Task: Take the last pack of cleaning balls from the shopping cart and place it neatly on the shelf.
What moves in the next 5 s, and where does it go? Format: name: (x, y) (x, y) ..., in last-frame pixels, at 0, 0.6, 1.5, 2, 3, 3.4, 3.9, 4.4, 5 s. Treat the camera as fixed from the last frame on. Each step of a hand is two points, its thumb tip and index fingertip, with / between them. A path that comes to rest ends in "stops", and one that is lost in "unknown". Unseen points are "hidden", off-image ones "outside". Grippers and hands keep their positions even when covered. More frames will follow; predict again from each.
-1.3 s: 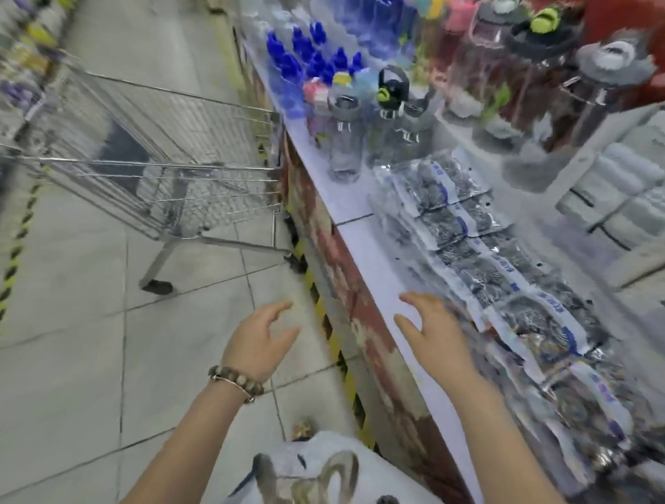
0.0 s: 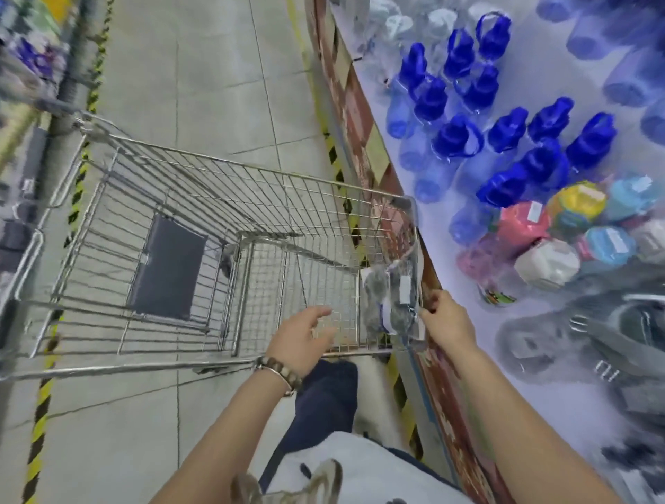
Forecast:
pack of steel cleaning balls: (393, 301) (373, 264) (333, 234) (361, 203) (437, 301) outside outside hidden hidden
left hand: (332, 327)/(331, 307) (340, 292)/(340, 274) (305, 196)/(306, 225) (373, 234)/(367, 217) (424, 287)/(421, 273) outside/(559, 474) outside unknown
right hand: (418, 306)/(430, 295) (386, 269)/(384, 271) (367, 229)/(365, 234) (354, 234)/(370, 216) (468, 328)/(473, 326) outside outside unknown

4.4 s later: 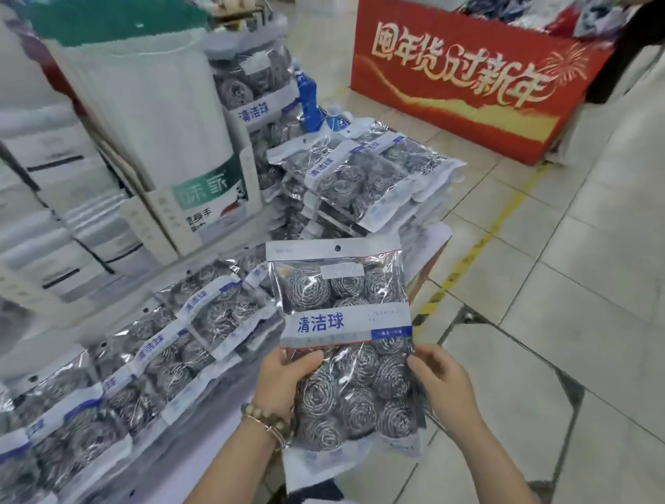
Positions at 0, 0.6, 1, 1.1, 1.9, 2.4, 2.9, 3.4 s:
pack of steel cleaning balls: (345, 353) (415, 182) (416, 142) (412, 141) (400, 149) (405, 139) stops
left hand: (325, 359)/(319, 340) (402, 183)/(390, 177) (402, 139)/(389, 141) (397, 135)/(382, 142) (368, 155)/(348, 140) (368, 155)/(346, 145) stops
right hand: (407, 359)/(405, 352) (455, 164)/(455, 158) (436, 117)/(432, 117) (431, 115)/(428, 115) (387, 131)/(379, 120) (386, 135)/(364, 126) (387, 135)/(360, 133) (378, 142)/(360, 130)

